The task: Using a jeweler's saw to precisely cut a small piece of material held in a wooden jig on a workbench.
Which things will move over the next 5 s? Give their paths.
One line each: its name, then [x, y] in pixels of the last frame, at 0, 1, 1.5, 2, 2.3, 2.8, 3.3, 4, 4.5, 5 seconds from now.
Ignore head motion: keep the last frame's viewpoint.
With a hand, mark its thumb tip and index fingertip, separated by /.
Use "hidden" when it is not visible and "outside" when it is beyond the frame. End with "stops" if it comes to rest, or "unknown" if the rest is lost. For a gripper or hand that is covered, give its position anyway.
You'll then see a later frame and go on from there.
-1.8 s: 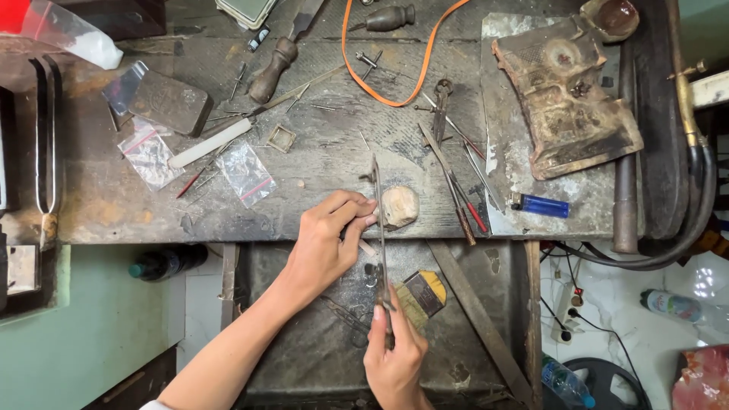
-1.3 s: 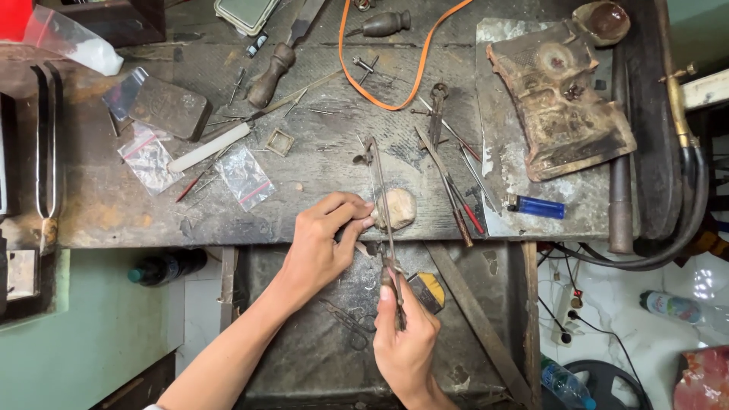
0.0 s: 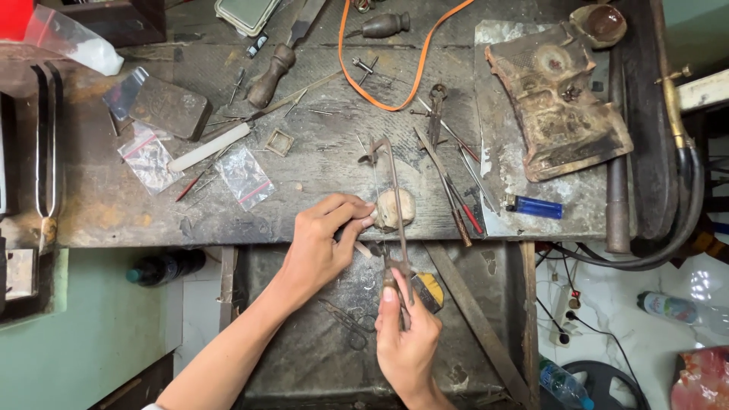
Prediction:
jeweler's saw: [394, 233] [384, 253] [395, 232] [390, 225] [388, 236] [403, 245] [391, 226] [381, 251] [403, 233] [392, 224]
right hand: [387, 297]/[389, 271] [376, 312]/[378, 295] [388, 293]/[390, 269] [384, 285]/[386, 258] [382, 298]/[383, 271] [392, 306]/[394, 282] [387, 285]/[388, 260] [377, 309]/[385, 285] [394, 296]/[398, 270] [387, 285]/[389, 257]

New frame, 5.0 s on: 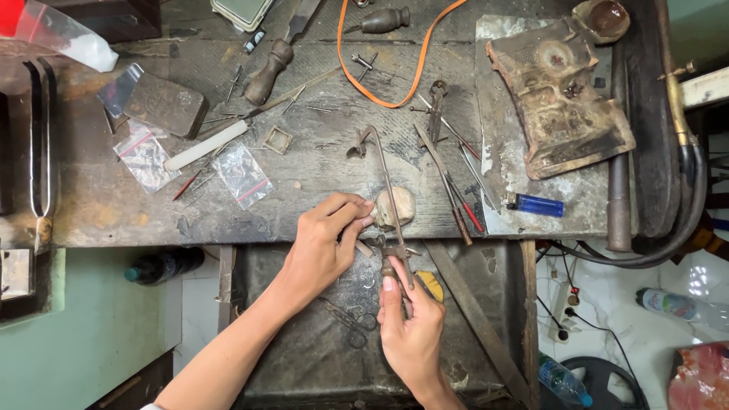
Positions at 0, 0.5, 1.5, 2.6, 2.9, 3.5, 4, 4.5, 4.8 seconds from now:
jeweler's saw: [392, 223] [388, 246] [392, 226] [395, 227] [391, 228] [398, 238] [392, 231] [386, 265] [419, 268]
right hand: [387, 285]/[389, 256] [382, 306]/[382, 282] [386, 287]/[388, 259] [387, 289]/[390, 261] [383, 291]/[386, 262] [388, 299]/[390, 272] [384, 292]/[388, 264] [374, 321]/[381, 290] [398, 327]/[408, 299]

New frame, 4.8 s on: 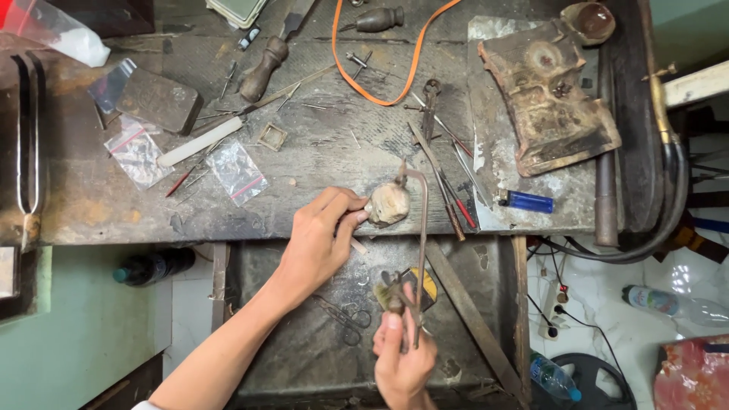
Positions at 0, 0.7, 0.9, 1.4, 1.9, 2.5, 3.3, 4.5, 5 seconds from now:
jeweler's saw: [412, 263] [456, 229] [449, 227] [450, 226] [458, 227] [402, 223] [378, 217] [359, 223] [357, 222]
small silver workpiece: [368, 208] [361, 200] [356, 200] [353, 201] [362, 195] [369, 206] stops
left hand: [360, 210]/[363, 206] [359, 211]/[355, 177] [360, 209]/[363, 190] [362, 213]/[354, 209] [358, 203]/[364, 199] [364, 213]/[368, 204] [362, 209]/[365, 206] [345, 213]/[361, 208] [346, 214]/[360, 210]
right hand: [392, 321]/[402, 293] [433, 284]/[449, 257] [428, 283]/[443, 253] [429, 279]/[442, 250] [432, 283]/[447, 253] [394, 284]/[394, 257] [381, 271]/[379, 256] [382, 269]/[381, 245] [382, 269]/[380, 244]

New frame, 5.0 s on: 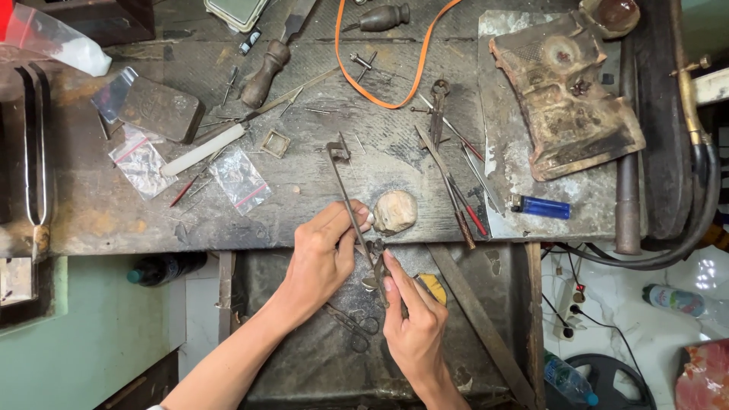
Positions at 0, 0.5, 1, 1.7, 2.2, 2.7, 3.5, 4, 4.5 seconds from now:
jeweler's saw: [362, 232] [361, 235] [384, 265] [375, 226] [373, 231] [386, 257] [375, 227] [382, 246] [381, 236]
right hand: [389, 281]/[387, 256] [390, 287]/[387, 262] [405, 322]/[403, 293] [388, 277]/[389, 250] [386, 283]/[388, 257] [393, 312]/[397, 286] [388, 281]/[389, 260] [393, 302]/[396, 276] [395, 291]/[395, 268]

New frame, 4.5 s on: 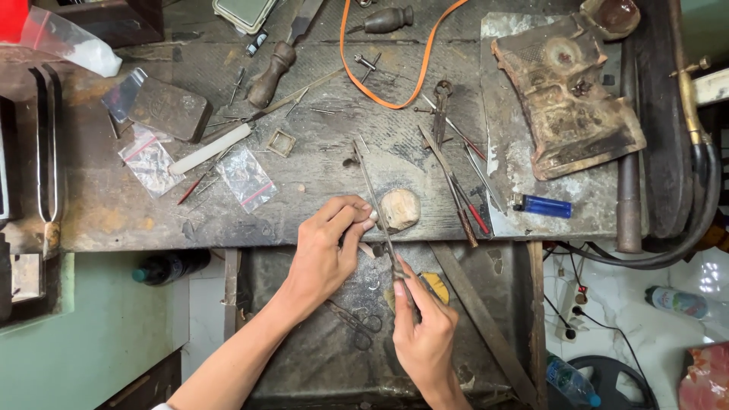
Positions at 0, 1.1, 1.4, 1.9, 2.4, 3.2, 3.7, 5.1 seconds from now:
jeweler's saw: [385, 232] [394, 259] [389, 232] [380, 226] [391, 256] [381, 225] stops
right hand: [398, 287]/[398, 264] [403, 315]/[407, 293] [401, 290]/[401, 267] [393, 281]/[395, 256] [400, 310]/[403, 286] [395, 279]/[397, 252] stops

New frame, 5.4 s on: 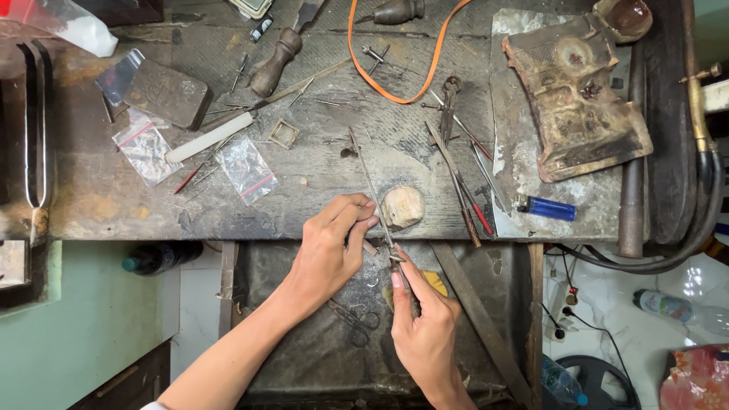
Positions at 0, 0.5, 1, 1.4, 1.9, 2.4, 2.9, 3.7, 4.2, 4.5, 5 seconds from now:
jeweler's saw: [383, 222] [388, 239] [397, 246] [384, 230] [382, 224] [387, 237] [400, 259] [384, 225] [392, 253] [397, 252] [386, 229]
left hand: [368, 217]/[372, 218] [369, 217]/[372, 217] [374, 216]/[376, 203] [369, 217]/[373, 216] stops
right hand: [396, 279]/[401, 254] [398, 295]/[399, 270] [407, 304]/[412, 275] [397, 285]/[398, 257] [395, 281]/[400, 258] [396, 291]/[398, 267] [405, 317]/[411, 294] [395, 283]/[401, 262] [399, 309]/[405, 284] [406, 311]/[411, 285] [399, 286]/[403, 259]

